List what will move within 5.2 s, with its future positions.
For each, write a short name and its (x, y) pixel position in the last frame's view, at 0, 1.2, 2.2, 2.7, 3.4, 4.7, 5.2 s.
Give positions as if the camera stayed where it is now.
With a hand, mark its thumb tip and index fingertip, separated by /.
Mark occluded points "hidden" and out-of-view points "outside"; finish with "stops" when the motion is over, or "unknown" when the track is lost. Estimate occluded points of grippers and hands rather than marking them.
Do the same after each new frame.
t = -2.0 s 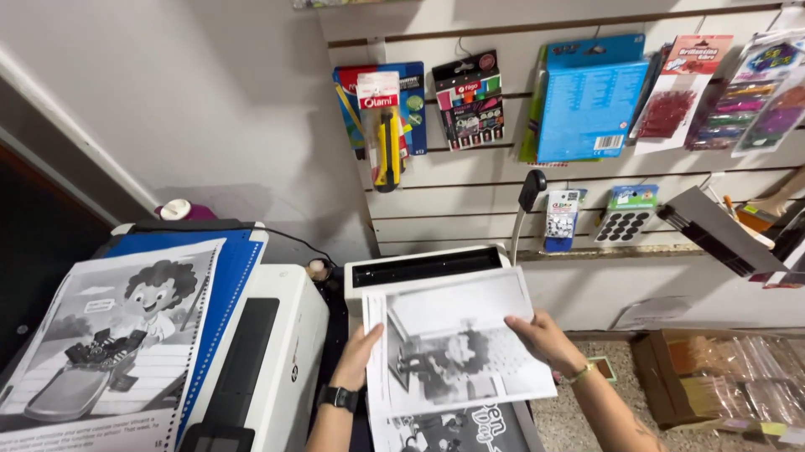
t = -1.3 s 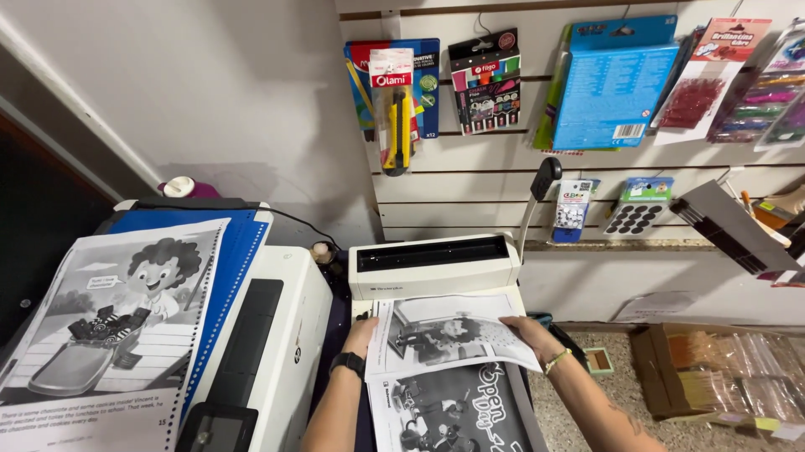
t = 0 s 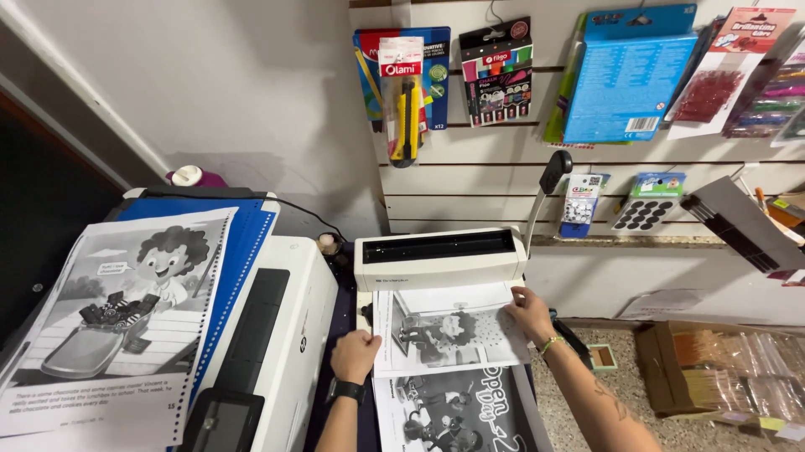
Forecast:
binding machine lever with black grip: (551, 185) (551, 185) (551, 185) (551, 185) (551, 185) (548, 180) (572, 229)
left hand: (378, 335)/(371, 352) (420, 375)/(424, 342) (426, 378)/(419, 330) (407, 320)/(394, 298) (426, 374)/(441, 340) (449, 284)/(440, 237) (451, 270)/(433, 226)
right hand: (506, 304)/(510, 289) (506, 305)/(513, 288) (504, 365)/(506, 333) (507, 370)/(508, 336) (506, 368)/(507, 330) (535, 160)/(534, 142) (560, 237)/(562, 247)

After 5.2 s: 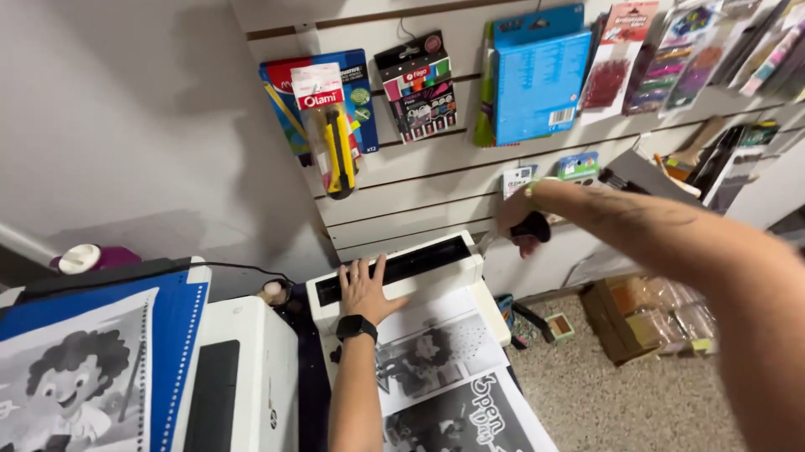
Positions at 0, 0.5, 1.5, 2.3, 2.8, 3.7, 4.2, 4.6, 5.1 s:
batch of illustrated printed sheets: (434, 352) (434, 352) (434, 352) (434, 352) (434, 352) (408, 367) outside outside outside
binding machine lever with black grip: (518, 231) (529, 273) (538, 326) (508, 217) (502, 196) stops
left hand: (413, 299)/(383, 257) (412, 300)/(383, 258) (409, 303)/(383, 257) (405, 306)/(385, 259) (407, 304)/(388, 256) (404, 372)/(411, 360) outside outside outside
right hand: (510, 243)/(514, 252) (519, 316)/(534, 299) (545, 345)/(534, 318) (508, 192)/(502, 207) (491, 183)/(509, 142) (566, 365)/(564, 357) unknown

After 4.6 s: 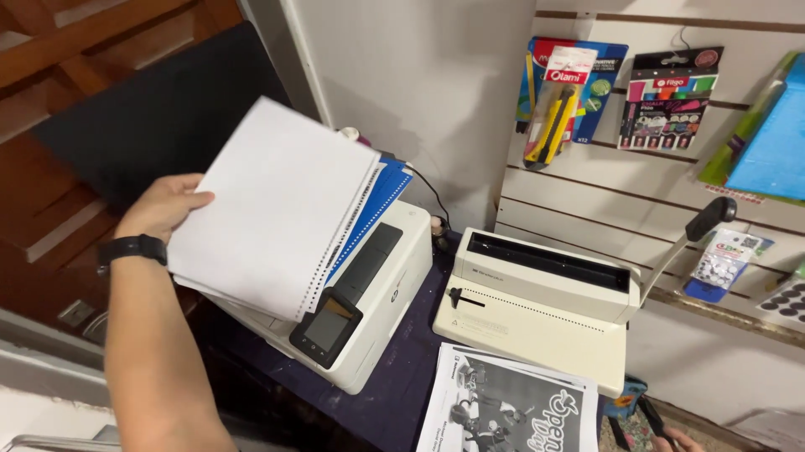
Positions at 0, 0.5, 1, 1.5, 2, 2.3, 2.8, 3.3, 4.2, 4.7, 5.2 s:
batch of illustrated printed sheets: (274, 211) (308, 221) stops
sheets with Open Day 2 cover: (509, 406) (509, 406) (513, 440) (514, 435) (565, 277) (550, 285) (551, 285) (550, 288) (553, 283) (554, 270) (552, 280)
left hand: (212, 196)/(221, 185) (433, 380)/(441, 361) (452, 408)/(429, 370) (449, 400)/(448, 395) (515, 331)/(511, 317) (530, 333)/(524, 322) (561, 370)/(574, 350) (552, 334)/(571, 316) (564, 353)/(571, 350) (505, 272)/(493, 247) (560, 353)/(569, 346)

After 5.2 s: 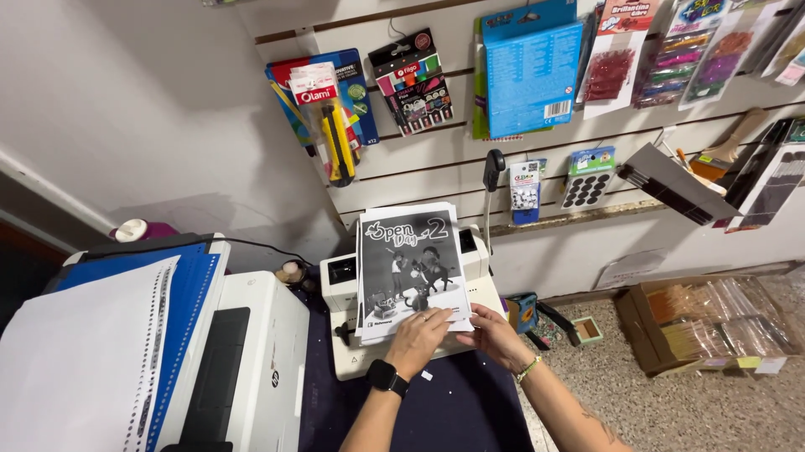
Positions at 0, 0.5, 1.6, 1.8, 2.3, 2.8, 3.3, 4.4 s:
sheets with Open Day 2 cover: (410, 267) (409, 270) (413, 269) (414, 268) (411, 266) (413, 268) (396, 255) (412, 266)
left hand: (445, 329)/(449, 318) (432, 312)/(432, 314) (451, 325)/(445, 326) (427, 304)/(424, 308) (410, 293)/(423, 288) (447, 323)/(447, 325) (345, 280)/(326, 273) (418, 292)/(416, 292)

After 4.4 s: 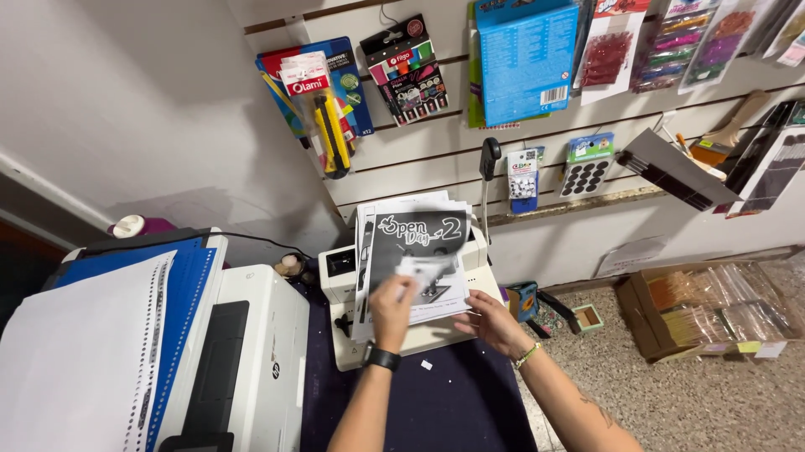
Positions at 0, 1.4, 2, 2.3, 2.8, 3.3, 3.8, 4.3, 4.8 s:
sheets with Open Day 2 cover: (410, 257) (405, 249) (400, 250) (399, 245) (416, 259) (417, 257) (396, 248) (408, 259) (414, 258)
left hand: (416, 283)/(414, 283) (385, 275)/(371, 267) (386, 272)/(380, 253) (391, 277)/(401, 266) (446, 310)/(447, 310) (431, 296)/(431, 296) (390, 281)/(400, 269) (449, 308)/(446, 310) (440, 303)/(436, 303)

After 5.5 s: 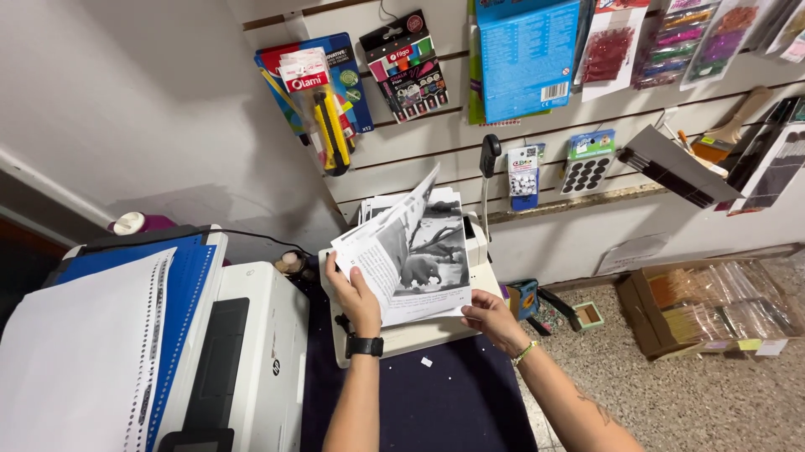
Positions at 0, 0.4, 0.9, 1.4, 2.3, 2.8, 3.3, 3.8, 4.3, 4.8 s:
sheets with Open Day 2 cover: (386, 239) (411, 254) (393, 236) (382, 234) (387, 235) (391, 267) (423, 299) (371, 253) (393, 214) (396, 219)
stack of animal picture pages: (430, 270) (427, 272) (423, 274) (416, 272) (411, 338) (407, 390) stops
left hand: (350, 266)/(329, 251) (456, 313)/(448, 284) (374, 269)/(372, 267) (357, 263)/(334, 249) (374, 263)/(361, 260) (396, 310)/(406, 308) (359, 364)/(347, 359) (319, 303)/(304, 289) (332, 232)/(319, 220) (339, 230)/(326, 218)
right hand: (461, 309)/(457, 297) (460, 310)/(453, 285) (463, 308)/(476, 278) (447, 297)/(447, 296) unknown

